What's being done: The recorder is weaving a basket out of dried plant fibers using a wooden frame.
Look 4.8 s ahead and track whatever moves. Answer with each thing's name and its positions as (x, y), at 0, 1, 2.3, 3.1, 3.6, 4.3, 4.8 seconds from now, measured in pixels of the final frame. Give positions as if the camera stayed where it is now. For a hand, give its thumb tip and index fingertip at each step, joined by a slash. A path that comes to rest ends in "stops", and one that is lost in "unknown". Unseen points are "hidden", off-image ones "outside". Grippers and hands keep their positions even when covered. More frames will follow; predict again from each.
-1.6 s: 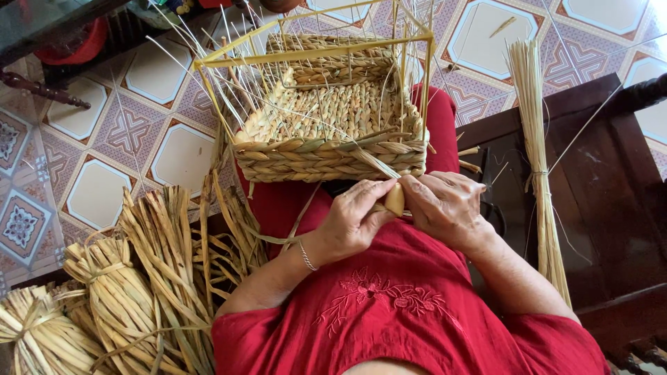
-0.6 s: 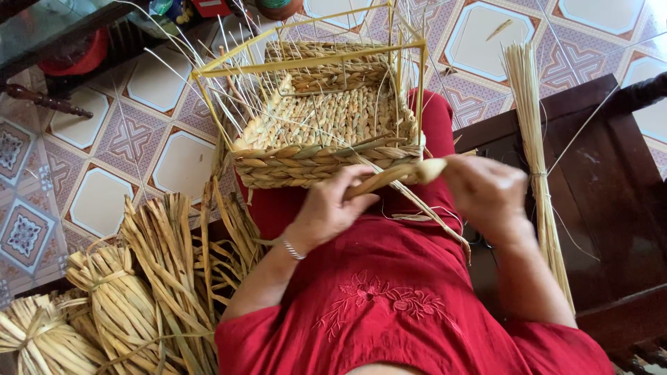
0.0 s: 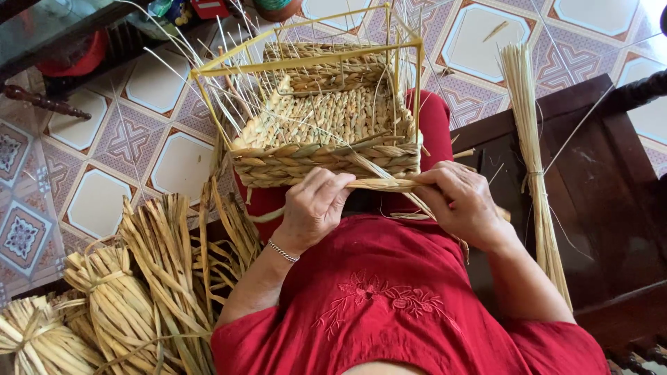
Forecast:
long dried fiber strand with pale tip: (380, 184) (414, 187) (373, 140) (469, 153) (476, 175) (500, 187) (441, 190)
left hand: (348, 187)/(350, 176) (368, 197)/(370, 193) (344, 151)/(340, 131) (352, 166)/(350, 166) (365, 137)/(355, 108) (376, 174)/(385, 148) (381, 149)/(379, 138)
right hand: (414, 190)/(417, 179) (451, 185)/(467, 166) (588, 107)/(587, 102) (362, 154)/(373, 149) (387, 171)/(395, 162) (410, 153)/(402, 147) (420, 148)/(432, 141)

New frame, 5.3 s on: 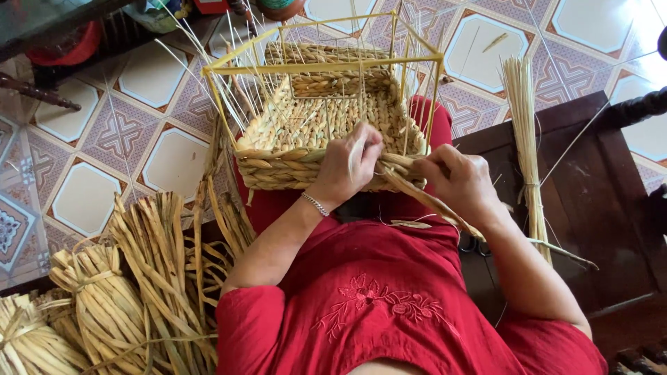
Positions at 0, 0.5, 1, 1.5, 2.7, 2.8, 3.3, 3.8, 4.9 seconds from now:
woven basket with yellow frame: (329, 126) (328, 125) (328, 127) (331, 126) (331, 127) (329, 127) (326, 128) (327, 127) (296, 108)
long dried fiber strand with pale tip: (459, 193) (481, 194) (540, 157) (528, 163) (474, 218) (473, 218) (475, 209) (459, 188) (382, 218)
left hand: (381, 146)/(376, 135) (391, 149)/(402, 132) (411, 184)/(401, 163) (398, 160)/(399, 153) (397, 141)/(386, 117) (394, 151)/(385, 135) (406, 144)/(403, 124) (413, 143)/(409, 138) (274, 135)/(273, 147)
right hand: (418, 165)/(430, 164) (431, 187)/(435, 175) (439, 150)/(449, 147) (426, 157)/(439, 142) (437, 138)/(431, 144) (435, 136)/(430, 144) (436, 140)/(435, 128) (438, 119)/(432, 111) (456, 89)/(449, 89)

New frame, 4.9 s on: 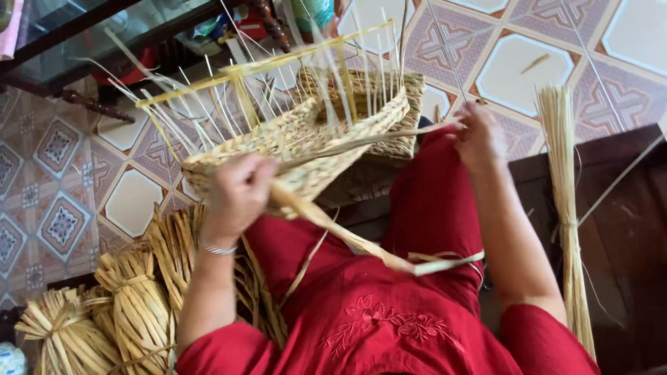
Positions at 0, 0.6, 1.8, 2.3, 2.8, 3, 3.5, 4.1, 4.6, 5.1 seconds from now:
woven basket with yellow frame: (297, 135) (278, 144) (348, 124) (337, 130) (337, 127) (345, 124) (327, 129) (339, 117) stops
long dried fiber strand with pale tip: (375, 250) (284, 269) (329, 273) (345, 274) (344, 263) (348, 224) stops
tan dried fiber strand: hidden hidden (203, 258) (203, 258) (203, 258) (203, 258) (201, 225) (226, 200) (296, 184) (345, 214)
left hand: (275, 162)/(275, 172) (170, 178)/(169, 187) (241, 162)/(242, 164) (247, 164)/(248, 168) (232, 167)/(232, 162) (219, 199)/(219, 198) (215, 222)/(217, 222) (239, 216)/(237, 208) (311, 192)/(304, 179) (367, 180)/(364, 172)
right hand: (473, 106)/(467, 105) (380, 88)/(375, 94) (419, 108)/(422, 84) (265, 180)/(269, 178) (297, 169)/(302, 169) (299, 169)/(307, 169) (278, 175)/(277, 169) (276, 174)/(274, 163) (341, 174)/(342, 162) (491, 189)/(493, 186)

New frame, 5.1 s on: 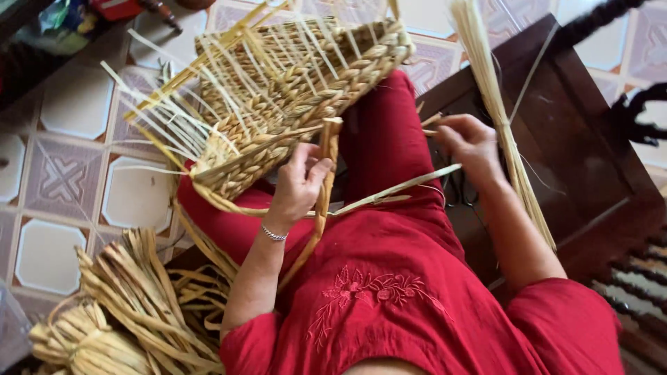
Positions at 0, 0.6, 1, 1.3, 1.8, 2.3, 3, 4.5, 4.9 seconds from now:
tan dried fiber strand: (323, 203) (344, 192) (329, 191) (321, 193) (314, 204) (306, 207) (327, 201) (288, 190) (255, 190)
black scissors: (459, 185) (446, 170) (503, 171) (422, 176) (339, 192) (334, 189) (366, 179) (454, 186) (454, 186)
left hand: (330, 162)/(323, 154) (331, 156)/(330, 147) (316, 156)/(312, 143) (312, 156)/(312, 142) (299, 160)/(294, 145) (280, 155)/(287, 144) (311, 157)/(316, 156) (302, 184)/(288, 151) (257, 185)/(254, 171)
right hand: (439, 133)/(439, 129) (443, 180)/(456, 163) (490, 156)/(501, 143) (413, 188)/(418, 141) (342, 224)/(341, 167) (339, 218)/(338, 175) (363, 191)/(363, 162) (344, 167)/(318, 152) (326, 181)/(322, 174)

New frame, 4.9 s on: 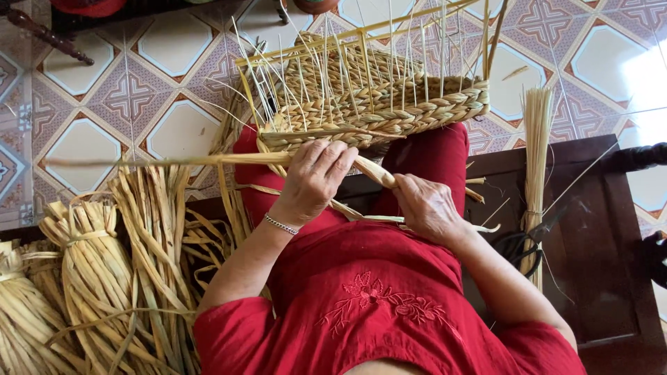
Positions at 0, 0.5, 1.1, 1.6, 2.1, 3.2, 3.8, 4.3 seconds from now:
tan dried fiber strand: (354, 162) (368, 172) (373, 177) (367, 171) (378, 190) (380, 180) (376, 171) (355, 171)
left hand: (347, 162)/(354, 148) (366, 184)/(358, 173) (357, 185)/(360, 174) (358, 175)/(350, 162) (369, 199)/(364, 194) (383, 189)/(380, 168) (361, 183)/(357, 168) (343, 181)/(339, 167)
right hand: (398, 189)/(398, 181) (395, 180)/(394, 170) (404, 176)/(403, 176) (384, 188)/(387, 179) (395, 181)/(394, 177) (391, 181)/(388, 170) (407, 172)/(408, 163) (422, 176)/(425, 148)

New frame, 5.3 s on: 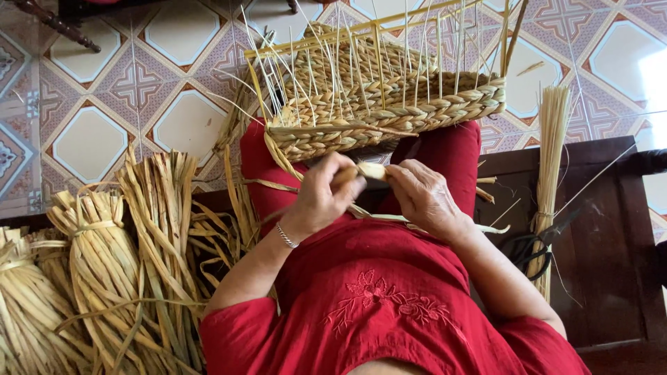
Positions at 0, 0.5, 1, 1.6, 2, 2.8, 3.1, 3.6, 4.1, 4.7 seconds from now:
woven basket with yellow frame: (382, 98) (382, 98) (382, 98) (382, 98) (382, 98) (382, 98) (382, 98) (382, 98) (376, 115) (381, 112)
tan dried fiber strand: (370, 170) (381, 182) (381, 185) (377, 179) (381, 163) (424, 156) (428, 160) (553, 212) (400, 157) (398, 163)
left hand: (365, 184)/(358, 173) (372, 191)/(366, 186) (381, 198)/(382, 176) (377, 180)/(375, 177) (330, 174)/(339, 157) (379, 190)/(373, 174) (371, 196)/(365, 191) (262, 160)/(261, 157) (287, 146)/(287, 129) (300, 142)/(304, 136)
right hand: (390, 179)/(388, 169) (397, 177)/(395, 173) (394, 182)/(391, 173) (388, 183)/(388, 181) (435, 167)/(436, 150) (533, 96)/(525, 93) (569, 88)/(569, 80) (551, 87)/(553, 81) (300, 142)/(303, 137) (300, 138)/(302, 137)

